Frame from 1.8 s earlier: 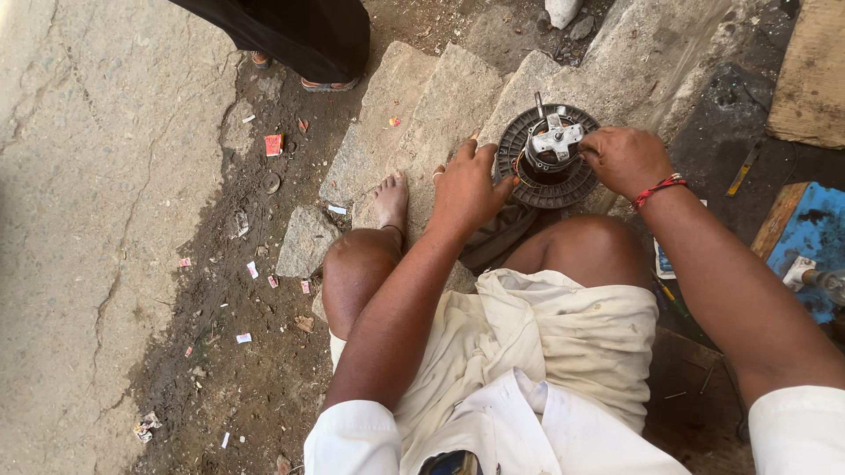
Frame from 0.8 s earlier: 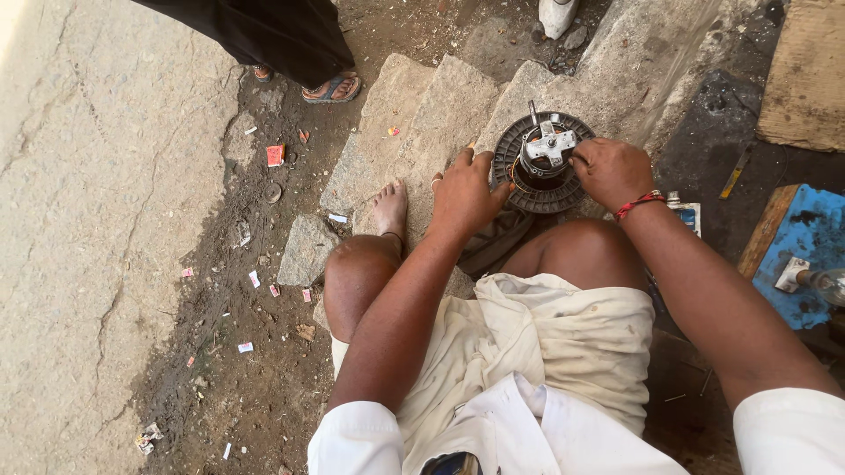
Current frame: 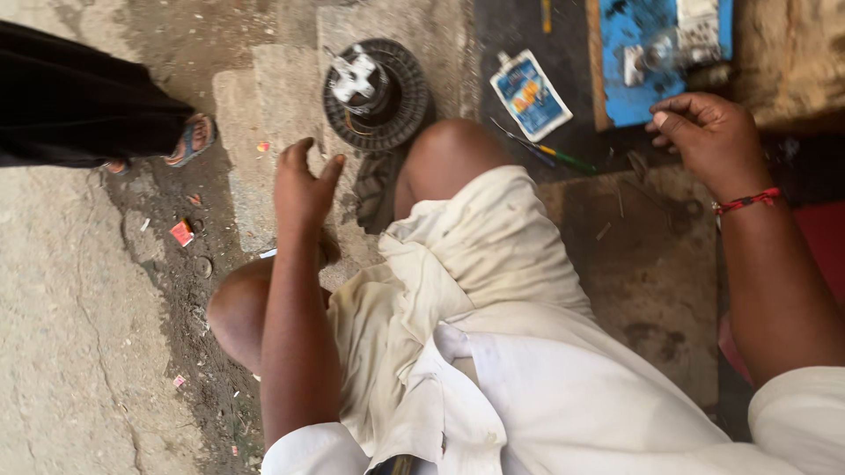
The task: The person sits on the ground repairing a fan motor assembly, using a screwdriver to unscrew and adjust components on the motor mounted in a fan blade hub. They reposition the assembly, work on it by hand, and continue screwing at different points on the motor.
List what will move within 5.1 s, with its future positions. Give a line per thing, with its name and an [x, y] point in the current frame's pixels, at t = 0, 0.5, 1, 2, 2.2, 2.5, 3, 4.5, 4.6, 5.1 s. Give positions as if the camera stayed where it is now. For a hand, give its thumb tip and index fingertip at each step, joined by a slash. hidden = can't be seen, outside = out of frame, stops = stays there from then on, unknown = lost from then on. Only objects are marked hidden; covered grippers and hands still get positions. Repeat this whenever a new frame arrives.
green-handled screwdriver: [552, 153] [552, 153] [552, 153] [552, 146] [566, 129] [516, 25] [385, 33] [362, 49] [351, 51] [346, 47]
left hand: [342, 157]/[309, 138] [328, 168]/[299, 154] [317, 170]/[293, 156] [341, 147]/[306, 131] [353, 141]/[320, 123] [367, 117]/[320, 80] [383, 109]/[336, 60] [378, 103]/[341, 56] stops
right hand: [663, 118]/[656, 114] [669, 211]/[669, 204] [667, 240]/[671, 234] [568, 157]/[579, 144] [582, 140]/[597, 121] [548, 32]/[556, 13] [407, 21]/outside [372, 46]/[371, 10] [366, 44]/[349, 16] [360, 41]/[347, 7]

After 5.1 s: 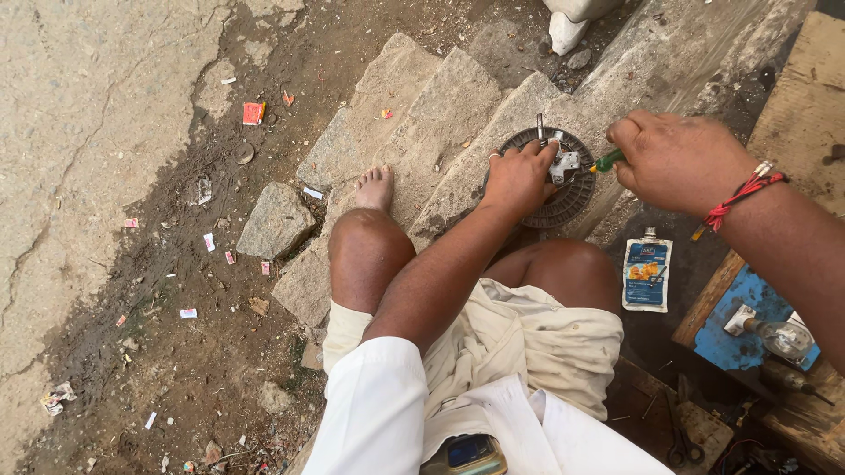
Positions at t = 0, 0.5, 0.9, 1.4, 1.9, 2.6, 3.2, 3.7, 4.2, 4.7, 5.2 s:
right hand: [615, 168]/[626, 140] [603, 170]/[604, 144] [611, 166]/[641, 148] [616, 161]/[649, 148] [612, 162]/[639, 151] [604, 168]/[615, 140] [614, 166]/[617, 153] [614, 166]/[622, 141] [601, 167]/[599, 143] [604, 166]/[598, 145] [610, 168]/[610, 148]

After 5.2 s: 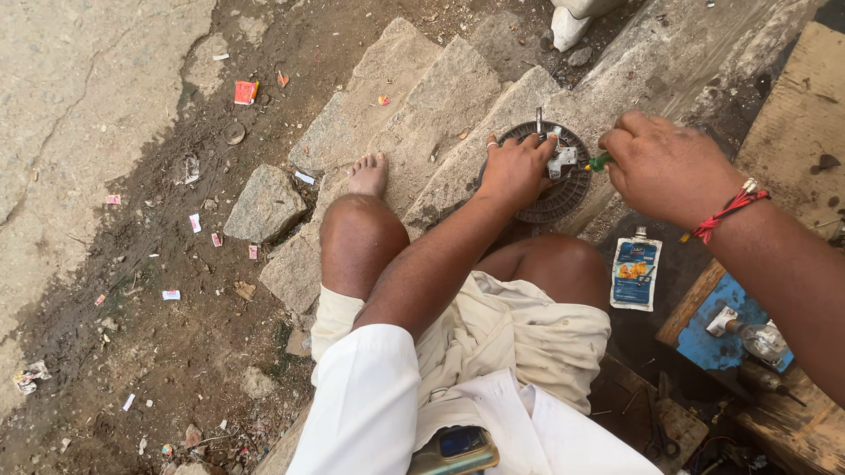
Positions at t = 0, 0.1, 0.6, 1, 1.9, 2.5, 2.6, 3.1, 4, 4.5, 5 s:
right hand: [610, 165]/[611, 145] [613, 164]/[611, 153] [623, 165]/[631, 149] [624, 166]/[641, 131] [605, 155]/[636, 147] [605, 154]/[630, 147] [613, 160]/[630, 136] [603, 154]/[637, 144] [600, 163]/[604, 138] [607, 156]/[636, 150] [616, 160]/[613, 144]

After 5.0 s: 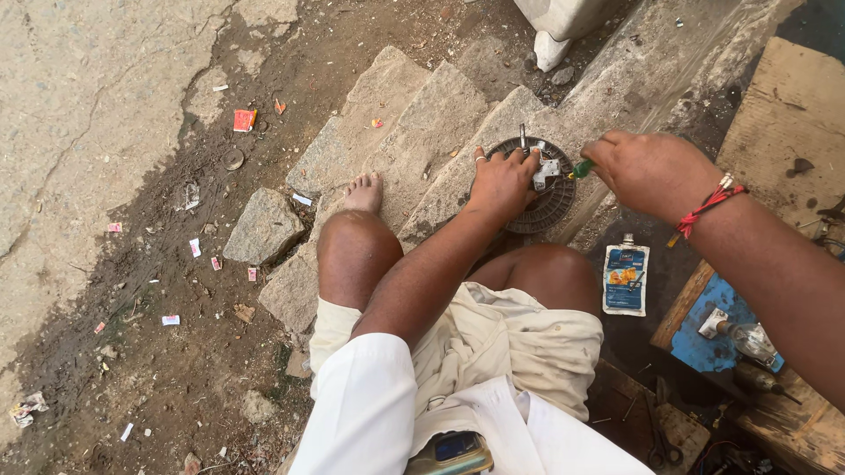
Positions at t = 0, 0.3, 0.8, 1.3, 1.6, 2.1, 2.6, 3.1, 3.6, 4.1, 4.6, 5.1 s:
right hand: [596, 170]/[593, 155] [587, 163]/[594, 146] [589, 162]/[609, 145] [598, 170]/[594, 154] [585, 158]/[609, 153] [583, 166]/[610, 151] [593, 168]/[594, 148] [603, 166]/[589, 156] [594, 178]/[589, 150] [591, 153]/[614, 150] [591, 166]/[607, 148] [596, 170]/[590, 151]

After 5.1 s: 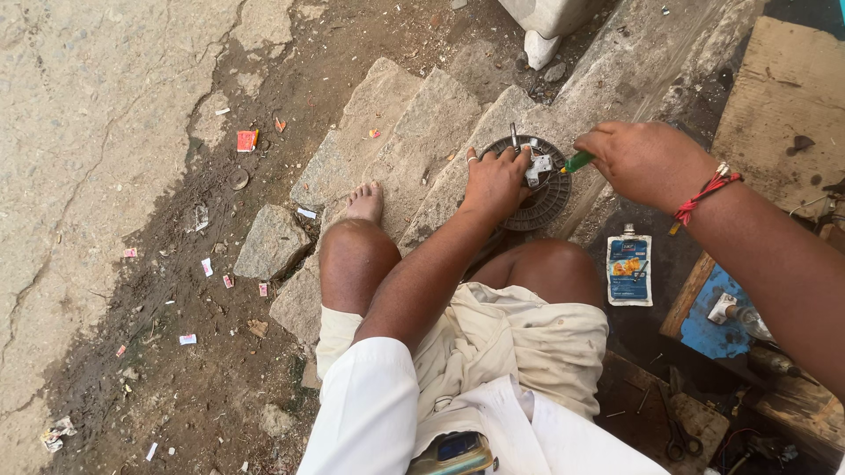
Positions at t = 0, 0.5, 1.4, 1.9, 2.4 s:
right hand: [586, 162]/[579, 144] [593, 157]/[578, 145] [589, 161]/[577, 140] [575, 145]/[586, 120] [571, 151]/[610, 143]

